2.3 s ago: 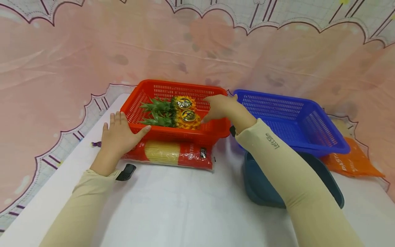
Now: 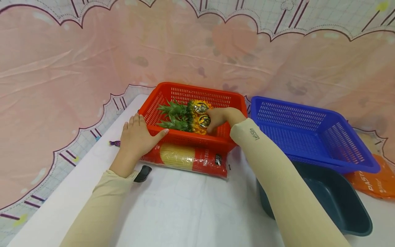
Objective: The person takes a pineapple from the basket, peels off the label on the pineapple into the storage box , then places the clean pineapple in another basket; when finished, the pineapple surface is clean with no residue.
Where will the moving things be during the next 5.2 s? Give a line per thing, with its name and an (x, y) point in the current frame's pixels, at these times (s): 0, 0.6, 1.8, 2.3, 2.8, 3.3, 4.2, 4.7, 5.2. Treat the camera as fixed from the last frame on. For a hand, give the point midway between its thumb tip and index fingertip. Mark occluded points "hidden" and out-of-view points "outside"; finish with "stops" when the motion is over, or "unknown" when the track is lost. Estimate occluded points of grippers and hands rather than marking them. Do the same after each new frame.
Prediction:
small yellow pineapple: (193, 123) (191, 122) (202, 110) (208, 121) (211, 146) (210, 176) (210, 187) stops
round black and gold label: (204, 121) (204, 119) (222, 103) (228, 113) (235, 139) (233, 171) (232, 184) (233, 186) (234, 188)
right hand: (203, 127) (203, 123) (218, 108) (225, 119) (231, 144) (230, 176) (229, 189) stops

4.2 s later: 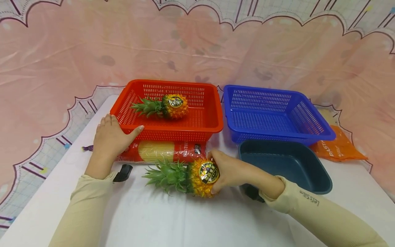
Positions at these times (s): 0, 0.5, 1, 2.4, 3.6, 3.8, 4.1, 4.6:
round black and gold label: (209, 172) (210, 174) (211, 176) (211, 175) (210, 175) (210, 175) (213, 174) (222, 170)
right hand: (205, 177) (207, 177) (207, 179) (206, 178) (201, 170) (202, 170) (205, 169) (219, 164)

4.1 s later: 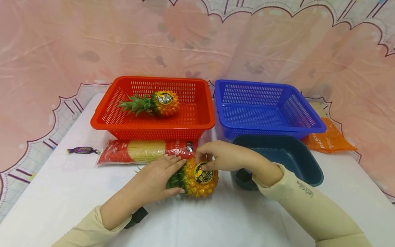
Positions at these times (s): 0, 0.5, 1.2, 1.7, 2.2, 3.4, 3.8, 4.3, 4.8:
round black and gold label: (204, 173) (214, 169) (242, 155) (245, 159) (243, 160) stops
right hand: (197, 168) (210, 162) (237, 150) (244, 155) (241, 156) (224, 151) (213, 153) (195, 163) (190, 174)

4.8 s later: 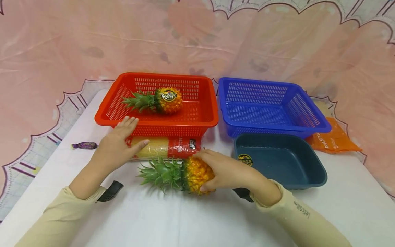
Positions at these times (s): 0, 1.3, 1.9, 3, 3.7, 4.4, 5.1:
small yellow pineapple: (185, 176) (183, 178) (185, 177) (203, 136) (234, 98) (257, 87) (272, 94)
left hand: (140, 130) (108, 113) stops
right hand: (192, 172) (194, 177) (196, 176) (214, 140) (241, 102) (261, 89) (275, 95)

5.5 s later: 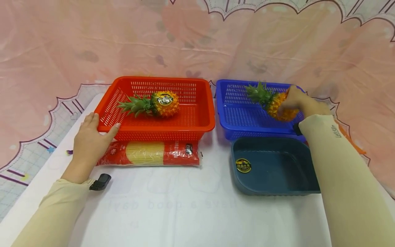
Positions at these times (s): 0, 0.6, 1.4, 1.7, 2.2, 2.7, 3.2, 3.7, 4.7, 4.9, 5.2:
small yellow pineapple: (273, 104) (279, 112) (265, 120) stops
right hand: (277, 103) (284, 98) (257, 92) (244, 88) (220, 86) (202, 87) (186, 91) (178, 91) (168, 101) (165, 101) (164, 102)

